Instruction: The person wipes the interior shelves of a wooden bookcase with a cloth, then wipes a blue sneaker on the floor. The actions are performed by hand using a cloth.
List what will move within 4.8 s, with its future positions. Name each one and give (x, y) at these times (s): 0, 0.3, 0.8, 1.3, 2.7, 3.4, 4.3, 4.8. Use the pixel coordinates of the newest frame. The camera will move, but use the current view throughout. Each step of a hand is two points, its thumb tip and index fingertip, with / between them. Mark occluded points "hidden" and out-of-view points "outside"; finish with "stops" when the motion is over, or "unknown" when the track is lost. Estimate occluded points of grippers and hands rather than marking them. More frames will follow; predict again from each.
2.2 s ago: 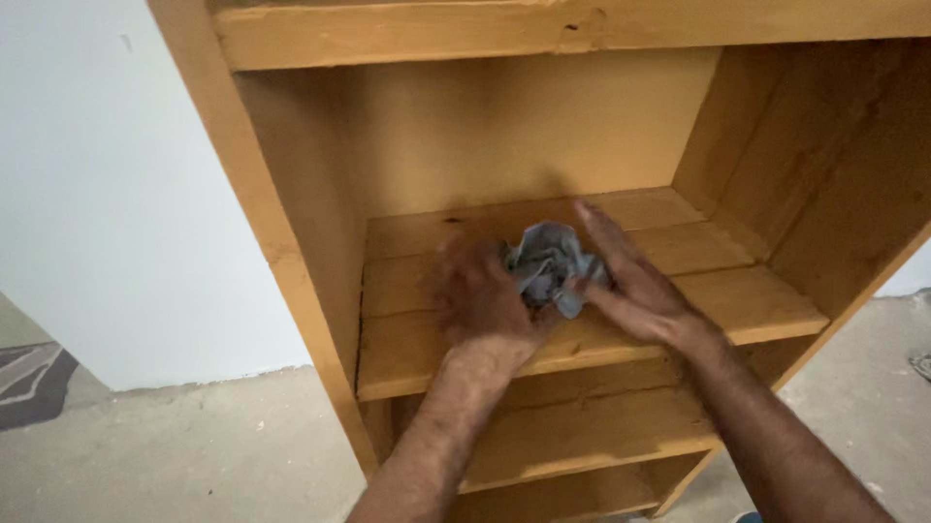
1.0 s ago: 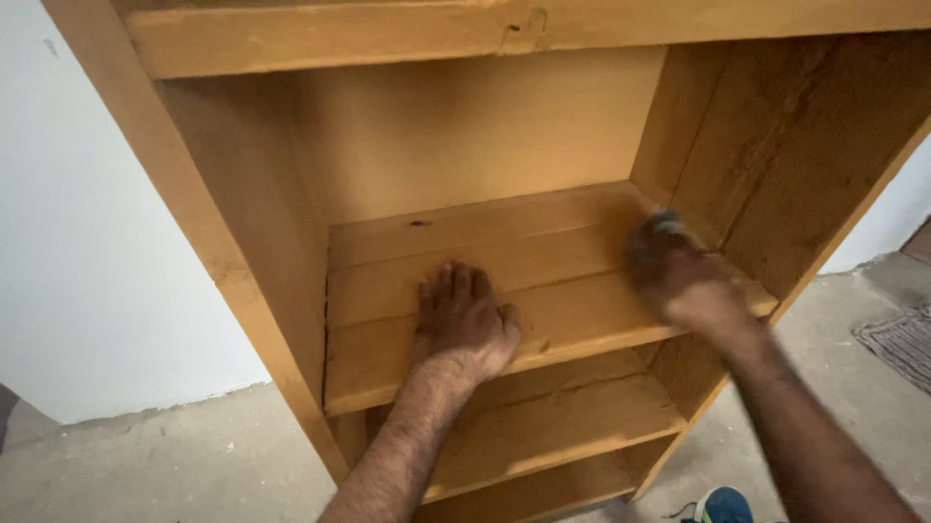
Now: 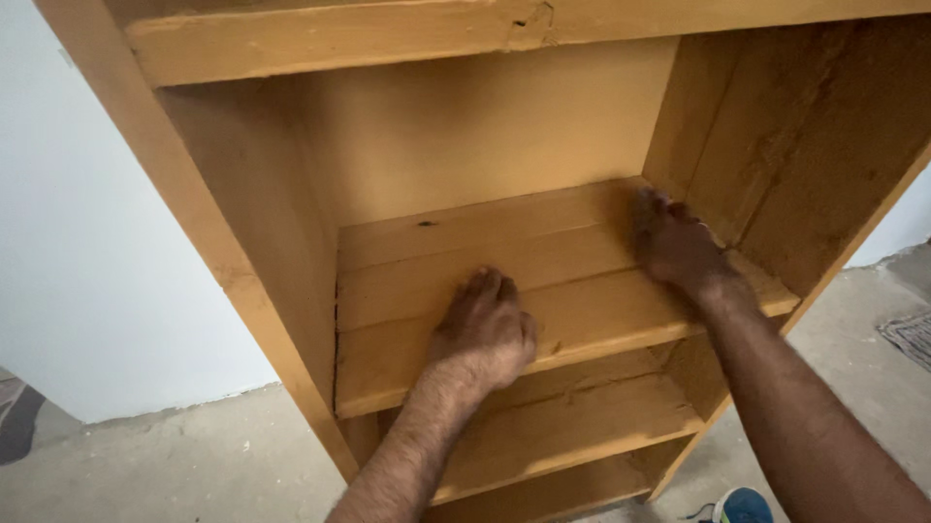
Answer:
grey cloth: (647, 211) (504, 254) (484, 247) (540, 194) (572, 246) (651, 230) (528, 271) (603, 214)
left hand: (522, 313)/(497, 276) (529, 313)/(499, 270) (534, 314)/(489, 274) (533, 318)/(483, 273) (519, 302)/(485, 264) (524, 300)/(487, 264) (522, 299)/(491, 271) (536, 259)/(500, 256)
right hand: (614, 234)/(611, 205) (528, 298)/(500, 265) (511, 286)/(485, 259) (539, 261)/(510, 226) (620, 293)/(593, 271) (667, 276)/(654, 242) (578, 333)/(551, 300) (642, 260)/(605, 225)

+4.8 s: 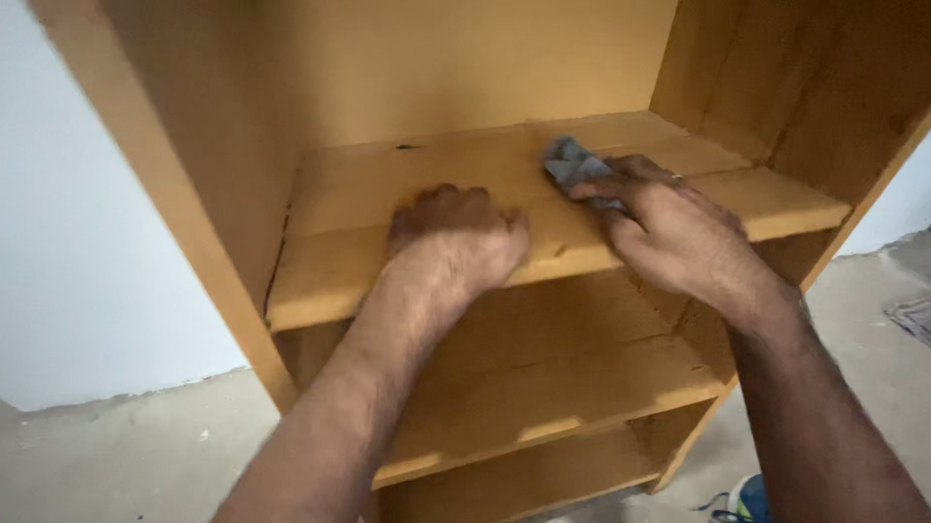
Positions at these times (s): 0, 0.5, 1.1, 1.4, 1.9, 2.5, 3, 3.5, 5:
grey cloth: (580, 171) (670, 116) (613, 113) (581, 106) (598, 164) (548, 220) (558, 280) (622, 274) (551, 273)
left hand: (515, 214)/(479, 218) (490, 154)/(466, 158) (509, 148)/(485, 213) (535, 144)/(498, 205) (538, 296)/(526, 239) (477, 287)/(446, 262) (500, 307)/(468, 277) (520, 308)/(489, 276) (498, 327)/(475, 303)
right hand: (619, 216)/(583, 185) (666, 146)/(639, 121) (624, 148)/(600, 127) (607, 168)/(576, 132) (567, 259)/(553, 230) (536, 284)/(527, 238) (539, 318)/(549, 263) (613, 288)/(625, 284) (556, 317)/(545, 286)

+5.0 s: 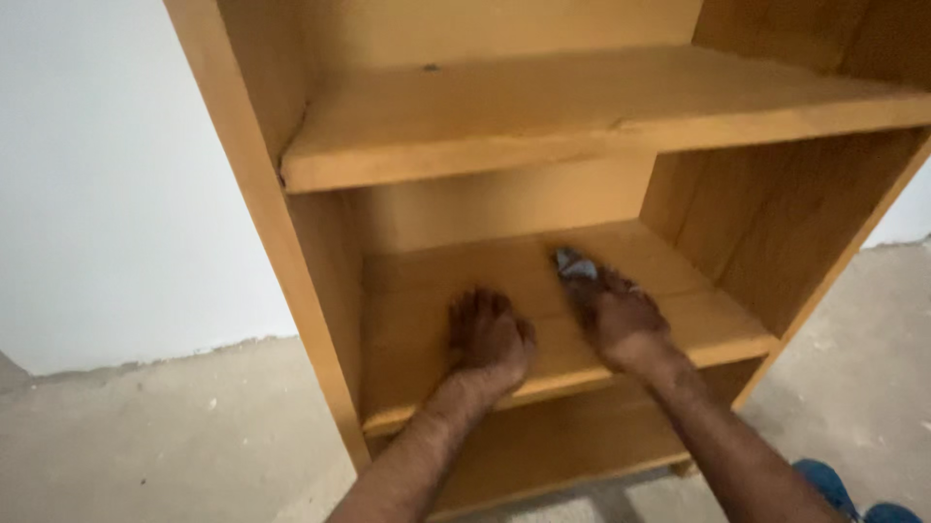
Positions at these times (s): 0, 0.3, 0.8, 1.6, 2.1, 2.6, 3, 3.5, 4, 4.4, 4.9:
grey cloth: (576, 269) (521, 288) (555, 273) (511, 287) (516, 305) (446, 307) (384, 308) (406, 300) (397, 289) (551, 312) (598, 282)
left hand: (524, 324)/(500, 301) (529, 323)/(498, 286) (525, 314)/(499, 283) (503, 305)/(494, 277) (509, 320)/(500, 296) (487, 349)/(471, 301) (425, 366)/(405, 305) (441, 325)/(425, 313) (410, 315)/(400, 296) (537, 329)/(534, 303) (535, 369)/(499, 321)
right hand: (583, 313)/(570, 283) (538, 345)/(520, 317) (557, 317)/(546, 292) (544, 330)/(548, 284) (548, 327)/(553, 298) (545, 328)/(554, 294) (547, 329)/(554, 295) (546, 325)/(558, 293) (549, 326)/(560, 295) (559, 336)/(556, 286) (600, 293)/(617, 260)

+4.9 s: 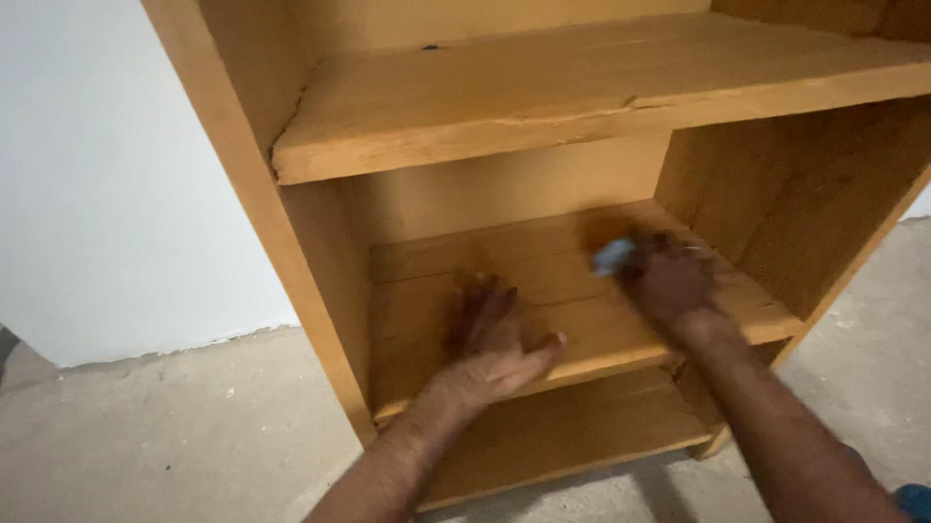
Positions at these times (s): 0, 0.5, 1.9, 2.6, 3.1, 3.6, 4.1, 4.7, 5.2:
grey cloth: (614, 257) (583, 282) (567, 311) (621, 250) (622, 248) (669, 242) (594, 252) (539, 226) (647, 213)
left hand: (549, 346)/(512, 299) (579, 354)/(517, 284) (551, 341)/(526, 283) (553, 334)/(508, 278) (555, 336)/(506, 279) (556, 332)/(505, 281) (545, 325)/(507, 286) (563, 347)/(521, 292) (553, 312)/(503, 269)
right hand: (616, 269)/(634, 235) (591, 301)/(568, 272) (583, 266)/(571, 234) (656, 262)/(675, 257) (593, 272)/(597, 248) (634, 267)/(631, 253) (624, 282)/(602, 267) (558, 278)/(543, 256) (557, 257)/(543, 235)

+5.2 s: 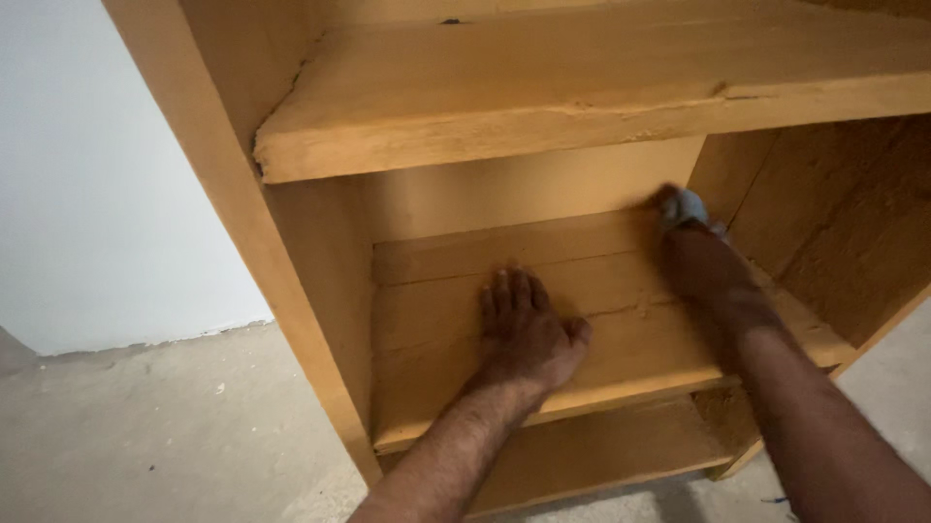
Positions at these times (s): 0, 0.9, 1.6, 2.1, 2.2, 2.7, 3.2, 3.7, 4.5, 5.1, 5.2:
grey cloth: (685, 211) (414, 252) (631, 214) (389, 285) (388, 317) (632, 293) (634, 278) (655, 267) (628, 271) (626, 265) (621, 271)
left hand: (582, 315)/(528, 267) (598, 353)/(562, 304) (526, 325)/(513, 318) (554, 239)/(518, 251) (543, 243)/(506, 253) (546, 271)/(516, 273) (606, 281)/(592, 271) (620, 282)/(587, 268) (610, 283)/(578, 255) (607, 299)/(574, 263) (612, 296)/(574, 253)
right hand: (584, 255)/(569, 231) (417, 299)/(392, 282) (598, 263)/(587, 231) (447, 329)/(450, 284) (463, 376)/(428, 355) (689, 324)/(637, 290) (641, 312)/(623, 273) (669, 276)/(667, 251) (640, 307)/(622, 267) (647, 325)/(616, 288) (671, 334)/(651, 318)

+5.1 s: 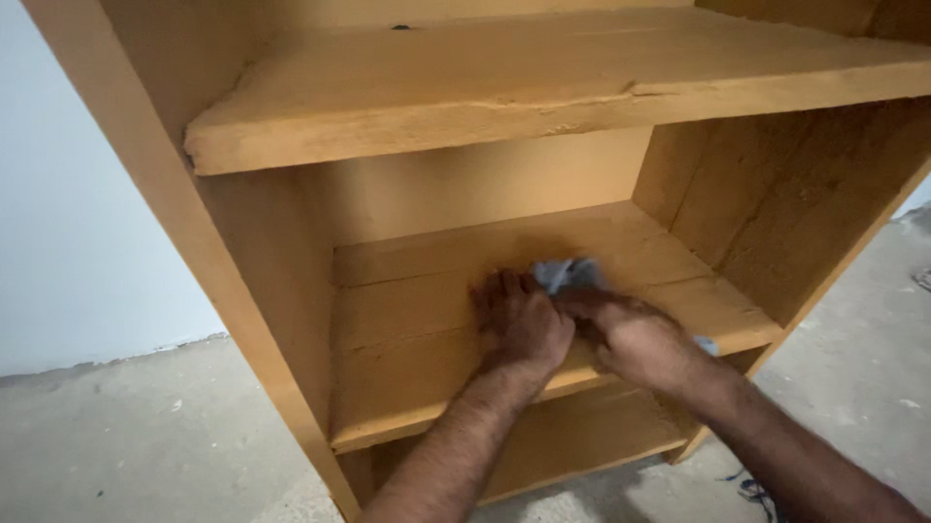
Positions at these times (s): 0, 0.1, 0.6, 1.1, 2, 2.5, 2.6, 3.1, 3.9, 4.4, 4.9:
grey cloth: (570, 278) (568, 284) (558, 282) (572, 277) (614, 252) (564, 256) (588, 256) (556, 257) (549, 243) (538, 286) (562, 290)
left hand: (555, 312)/(523, 277) (560, 309)/(523, 267) (560, 305)/(524, 269) (561, 306)/(526, 256) (561, 316)/(524, 276) (572, 319)/(549, 318) (557, 312)/(524, 281) (553, 310)/(535, 287) (517, 274)/(512, 276) (512, 263)/(501, 243) (533, 268)/(535, 259)
right hand: (592, 337)/(561, 301) (617, 345)/(599, 329) (583, 331)/(551, 298) (588, 323)/(582, 310) (637, 286)/(600, 239) (580, 318)/(582, 291) (604, 297)/(601, 267) (581, 293)/(555, 256) (594, 289)/(579, 275) (557, 322)/(534, 297) (567, 275)/(561, 225)

